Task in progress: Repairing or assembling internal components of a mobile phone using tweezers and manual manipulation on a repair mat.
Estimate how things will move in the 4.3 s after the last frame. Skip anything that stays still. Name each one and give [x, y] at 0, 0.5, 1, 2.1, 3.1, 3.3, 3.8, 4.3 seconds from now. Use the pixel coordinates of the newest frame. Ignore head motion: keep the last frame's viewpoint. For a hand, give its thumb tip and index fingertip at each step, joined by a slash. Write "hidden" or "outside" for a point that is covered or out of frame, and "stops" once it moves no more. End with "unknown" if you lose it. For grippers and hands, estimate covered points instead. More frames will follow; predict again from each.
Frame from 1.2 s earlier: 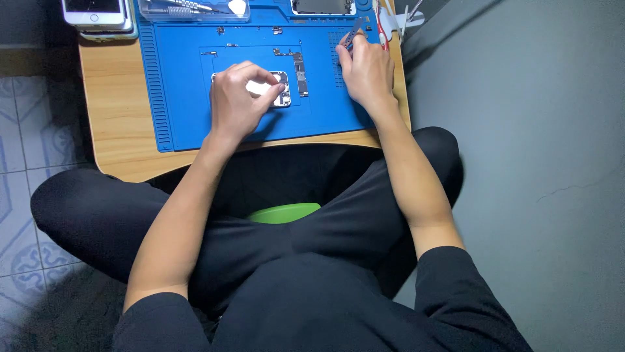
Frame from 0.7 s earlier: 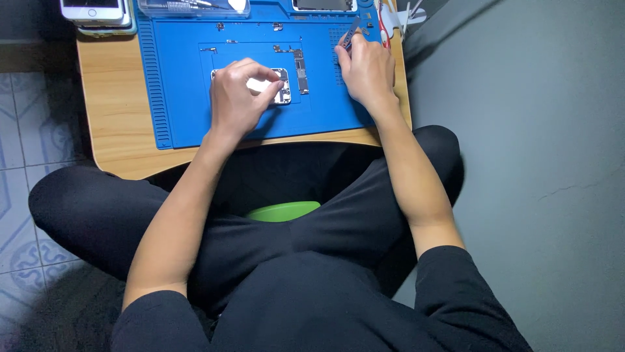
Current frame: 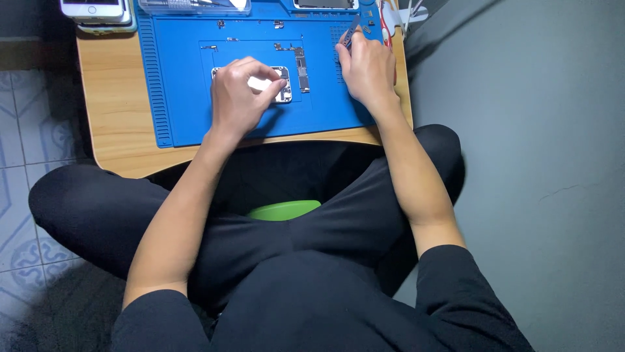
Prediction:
right hand: [337, 47]/[352, 53] [337, 46]/[352, 53] [336, 47]/[351, 53] [339, 42]/[342, 46] [330, 43]/[330, 42] [328, 45]/[329, 42] [328, 43]/[328, 45] [327, 43]/[332, 38]

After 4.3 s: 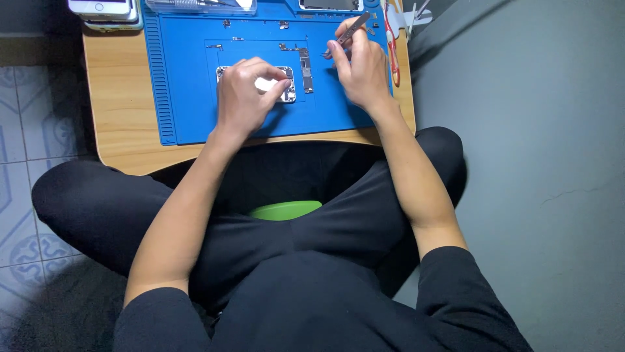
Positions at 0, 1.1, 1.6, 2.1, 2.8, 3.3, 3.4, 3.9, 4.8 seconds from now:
curved metal tweezers: [349, 33] [351, 42] [344, 51] [341, 52] [340, 53] stops
left hand: [290, 78]/[285, 79] [296, 79]/[292, 76] [299, 80]/[296, 78] [302, 82]/[298, 78] [303, 86]/[300, 81] [303, 86]/[300, 81] [303, 85]/[300, 81] [304, 85]/[299, 81] [303, 90]/[292, 59]
right hand: [331, 41]/[336, 36] [331, 49]/[338, 39] [323, 60]/[334, 51] [320, 62]/[329, 53] [319, 63]/[330, 56] [320, 63]/[329, 55] [320, 63]/[329, 55] [319, 63]/[329, 56] [314, 66]/[324, 56]

